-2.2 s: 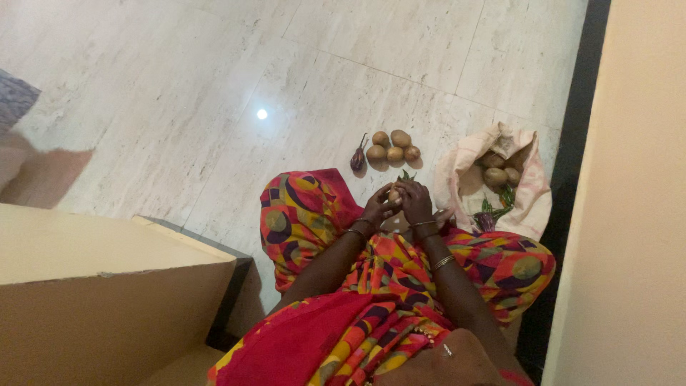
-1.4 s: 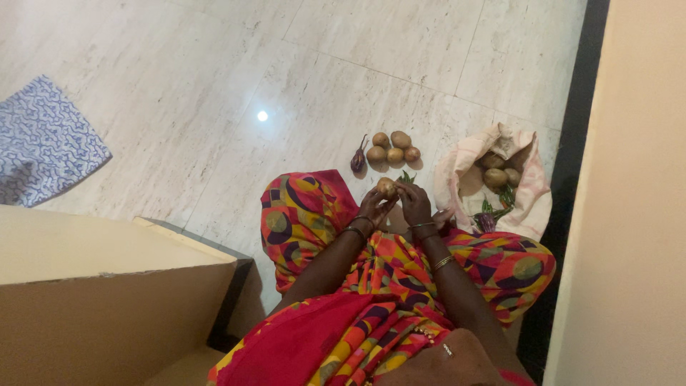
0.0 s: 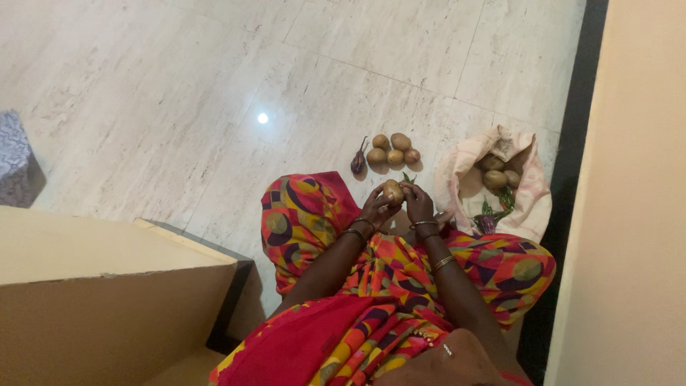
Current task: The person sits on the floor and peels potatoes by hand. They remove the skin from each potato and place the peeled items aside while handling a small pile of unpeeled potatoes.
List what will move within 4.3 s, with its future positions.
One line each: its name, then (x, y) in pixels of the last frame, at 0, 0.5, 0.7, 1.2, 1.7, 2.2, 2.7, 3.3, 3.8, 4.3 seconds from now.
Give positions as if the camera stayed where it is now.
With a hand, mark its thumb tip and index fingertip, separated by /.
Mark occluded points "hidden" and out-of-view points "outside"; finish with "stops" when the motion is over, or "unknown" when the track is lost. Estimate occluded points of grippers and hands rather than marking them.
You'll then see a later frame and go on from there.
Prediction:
left hand: (392, 194)/(388, 182) (391, 194)/(387, 182) (395, 200)/(389, 181) (396, 205)/(393, 183) (392, 204)/(390, 182) (392, 200)/(389, 183) (384, 186)/(381, 182) (401, 204)/(402, 188) (389, 189)/(397, 187) (388, 191)/(393, 179)

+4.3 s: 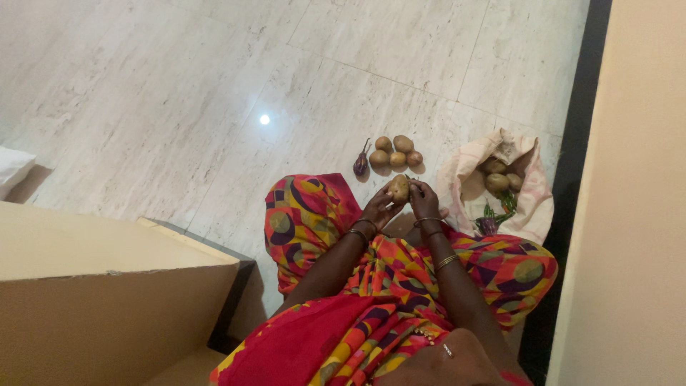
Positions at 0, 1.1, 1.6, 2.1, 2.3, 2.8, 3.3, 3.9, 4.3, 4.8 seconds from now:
left hand: (390, 193)/(395, 181) (403, 209)/(405, 193) (380, 183)/(389, 183) (386, 187)/(390, 183) (382, 183)/(390, 180) (396, 192)/(394, 187) (387, 186)/(391, 185) (385, 183)/(401, 185) (390, 186)/(387, 184) (400, 194)/(396, 186)
right hand: (412, 184)/(409, 179) (407, 189)/(401, 184) (400, 194)/(397, 186) (406, 189)/(404, 183) (404, 193)/(400, 185) (410, 188)/(407, 178) (406, 198)/(399, 187) (409, 196)/(407, 186) (403, 199)/(397, 193) (414, 193)/(411, 185)

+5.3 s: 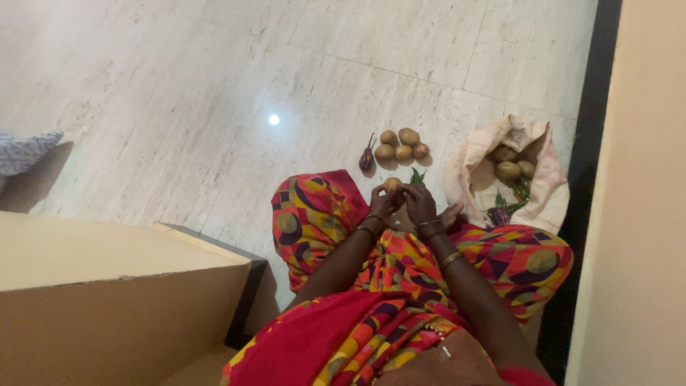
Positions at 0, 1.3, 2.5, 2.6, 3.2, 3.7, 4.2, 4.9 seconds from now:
left hand: (398, 180)/(388, 178) (405, 190)/(395, 180) (401, 186)/(394, 182) (408, 189)/(398, 178) (407, 192)/(397, 182) (407, 191)/(397, 182) (406, 192)/(396, 182) (393, 181)/(389, 181)

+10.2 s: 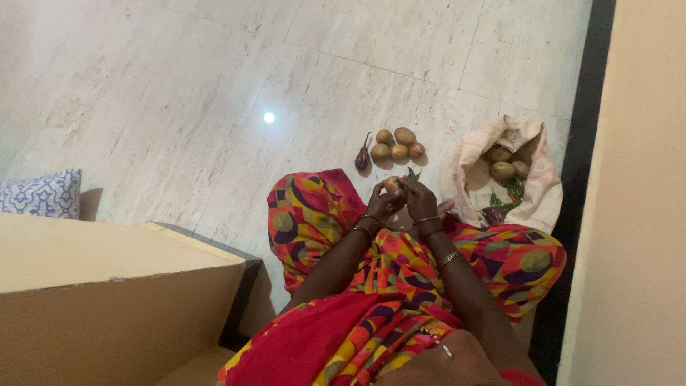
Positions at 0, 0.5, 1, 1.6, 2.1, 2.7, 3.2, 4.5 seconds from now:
left hand: (403, 189)/(392, 173) (403, 193)/(402, 179) (387, 178)/(386, 178) (401, 189)/(397, 178) (393, 178)/(402, 183) (390, 180)/(383, 182) (403, 191)/(397, 180) (386, 178)/(402, 189)

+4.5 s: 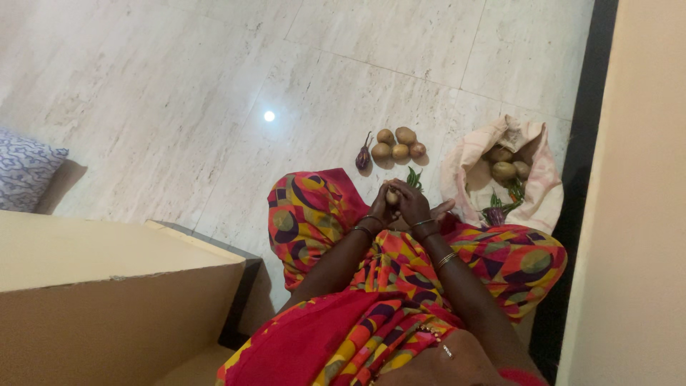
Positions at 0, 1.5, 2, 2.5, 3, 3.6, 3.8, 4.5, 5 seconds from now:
left hand: (386, 178)/(402, 189) (370, 174)/(395, 182) (396, 183)/(408, 189) (375, 175)/(401, 186) (382, 177)/(402, 191) (385, 178)/(404, 194) (384, 179)/(404, 194) (395, 184)/(391, 183) (406, 191)/(394, 179)

